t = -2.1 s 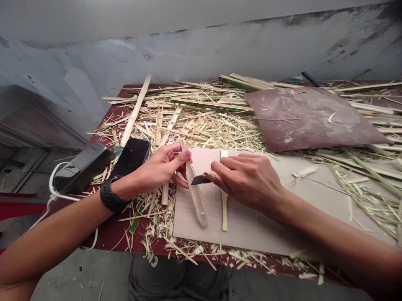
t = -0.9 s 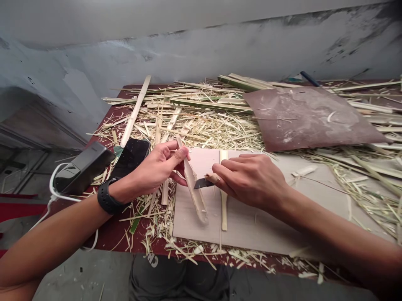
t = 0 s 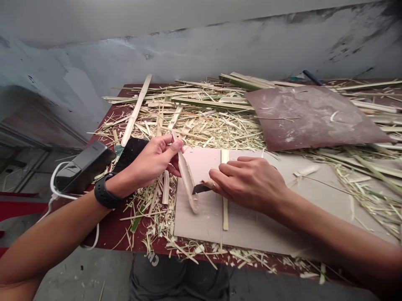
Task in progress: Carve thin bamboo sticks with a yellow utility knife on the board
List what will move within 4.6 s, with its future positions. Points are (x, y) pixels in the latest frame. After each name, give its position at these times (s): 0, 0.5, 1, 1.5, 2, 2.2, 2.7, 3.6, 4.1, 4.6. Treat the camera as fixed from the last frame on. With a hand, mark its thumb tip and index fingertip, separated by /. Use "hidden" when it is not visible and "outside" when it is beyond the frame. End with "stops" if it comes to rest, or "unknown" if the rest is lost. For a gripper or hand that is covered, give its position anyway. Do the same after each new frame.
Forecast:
yellow utility knife: (209, 186) (209, 181) (210, 183) (226, 173) (236, 155) (236, 154) (240, 153) (235, 171) stops
carved bamboo stick with rounded tip: (186, 174) (185, 176) (189, 180) (186, 165) (184, 144) (184, 140) (211, 189) (208, 183) stops
left hand: (186, 140)/(182, 151) (187, 142)/(182, 152) (191, 147)/(187, 158) (180, 135)/(178, 144) (175, 124)/(174, 127) (180, 133)/(177, 131) (202, 235)/(207, 197) (200, 222)/(214, 194) (203, 225)/(215, 198) (202, 226)/(212, 199)
right hand: (205, 178)/(224, 181) (208, 174)/(225, 178) (207, 173)/(225, 179) (223, 163)/(238, 173) (221, 158)/(229, 153) (223, 155)/(228, 154) (229, 153)/(231, 155) (231, 169)/(218, 162) stops

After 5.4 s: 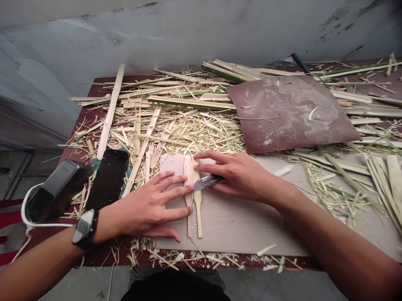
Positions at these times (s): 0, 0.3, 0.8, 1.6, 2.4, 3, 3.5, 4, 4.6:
yellow utility knife: (211, 181) (211, 180) (212, 179) (221, 162) (218, 171) (220, 168) (220, 169) (208, 173) (195, 177)
carved bamboo stick with rounded tip: (189, 194) (189, 194) (188, 194) (188, 194) (188, 194) (175, 194) (174, 179) (172, 179) (175, 181)
left hand: (180, 239)/(191, 211) (179, 237)/(191, 211) (176, 237)/(189, 211) (177, 243)/(199, 210) (179, 234)/(192, 202) (179, 202)/(177, 195) (172, 183)/(174, 178) (178, 180)/(168, 181) (178, 183)/(185, 180)
right hand: (208, 178)/(196, 172) (208, 178)/(196, 171) (208, 176)/(197, 169) (212, 161)/(205, 153) (213, 169)/(201, 163) (213, 166)/(203, 161) (207, 171)/(211, 164) (202, 178)/(205, 172) (191, 179)/(202, 182)

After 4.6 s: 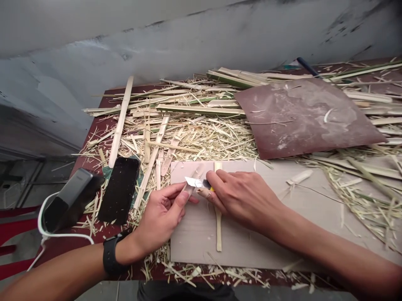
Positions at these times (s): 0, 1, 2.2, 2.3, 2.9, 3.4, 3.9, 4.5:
yellow utility knife: (208, 185) (209, 182) (206, 179) (218, 162) (209, 182) (208, 179) (222, 164) (213, 199)
carved bamboo stick with rounded tip: (188, 189) (191, 187) (188, 187) (182, 183) (182, 180) (182, 181) (181, 194) (187, 208)
left hand: (192, 191)/(198, 188) (194, 189)/(200, 188) (190, 188)/(197, 186) (184, 186)/(192, 183) (186, 184)/(190, 179) (184, 186)/(190, 182) (188, 193)/(177, 164) (198, 208)/(182, 165)
right hand: (204, 187)/(215, 190) (204, 182)/(220, 183) (203, 181)/(217, 177) (224, 159)/(236, 161) (209, 186)/(217, 184) (207, 183)/(216, 181) (213, 170)/(222, 165) (213, 193)/(195, 181)

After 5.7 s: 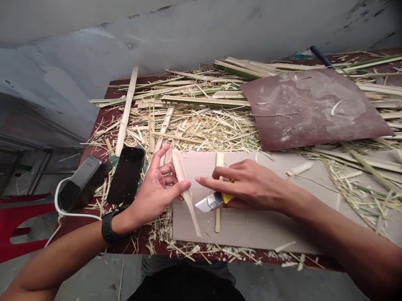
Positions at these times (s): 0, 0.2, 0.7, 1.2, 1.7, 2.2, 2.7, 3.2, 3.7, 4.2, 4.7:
yellow utility knife: (217, 200) (217, 214) (223, 175) (223, 164) (215, 182) (210, 184) (212, 181) (225, 153) (212, 177) (208, 179) (207, 179)
carved bamboo stick with rounded tip: (186, 189) (176, 175) (187, 169) (196, 186) (188, 170) (193, 175) (194, 174) (198, 181) (187, 174) stops
left hand: (193, 180)/(169, 144) (188, 174)/(162, 143) (186, 167)/(181, 162) (203, 189)/(195, 202) (205, 194)/(204, 179) (206, 201)/(211, 194) (205, 198)/(209, 192) (213, 211)/(207, 215) (207, 196)/(202, 198) (205, 196)/(202, 198) (206, 195)/(200, 203)
right hand: (217, 191)/(198, 179) (215, 199)/(194, 190) (232, 161)/(213, 159) (232, 156)/(215, 147) (210, 185)/(213, 172) (210, 189)/(218, 184) (210, 184)/(221, 181) (221, 158)/(234, 155) (208, 182)/(216, 177) (208, 181)/(217, 179) (207, 181)/(219, 180)

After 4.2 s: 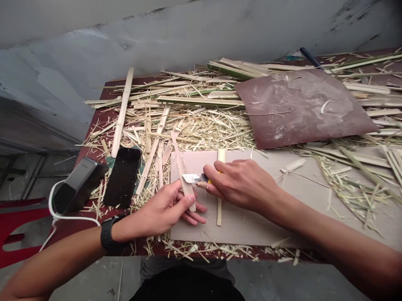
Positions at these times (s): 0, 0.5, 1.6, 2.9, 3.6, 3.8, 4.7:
left hand: (201, 195)/(199, 196) (202, 193)/(197, 202) (204, 198)/(197, 208) (203, 197)/(201, 199) (204, 200)/(198, 206) (205, 200)/(202, 205) (200, 194)/(196, 206)

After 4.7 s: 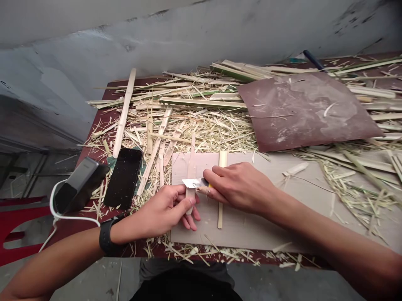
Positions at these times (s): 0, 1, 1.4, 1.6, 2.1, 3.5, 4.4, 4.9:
yellow utility knife: (205, 182) (227, 148) (230, 154) (229, 159) (226, 179) (223, 181) (211, 182) (211, 182)
carved bamboo stick with rounded tip: (192, 174) (193, 179) (201, 184) (196, 181) (182, 172) (192, 171) (188, 174) (188, 176)
left hand: (202, 196)/(197, 209) (199, 191)/(202, 196) (196, 194)/(181, 212) (191, 184)/(184, 204) (181, 168)/(180, 187) (198, 187)/(194, 200) (198, 189)/(193, 182) (199, 192)/(192, 184)
right hand: (204, 185)/(214, 184) (220, 152)/(232, 153) (223, 152)/(227, 149) (225, 156)/(227, 159) (222, 172)/(217, 176) (212, 192)/(208, 168) (204, 186)/(217, 183) (204, 187)/(217, 182)

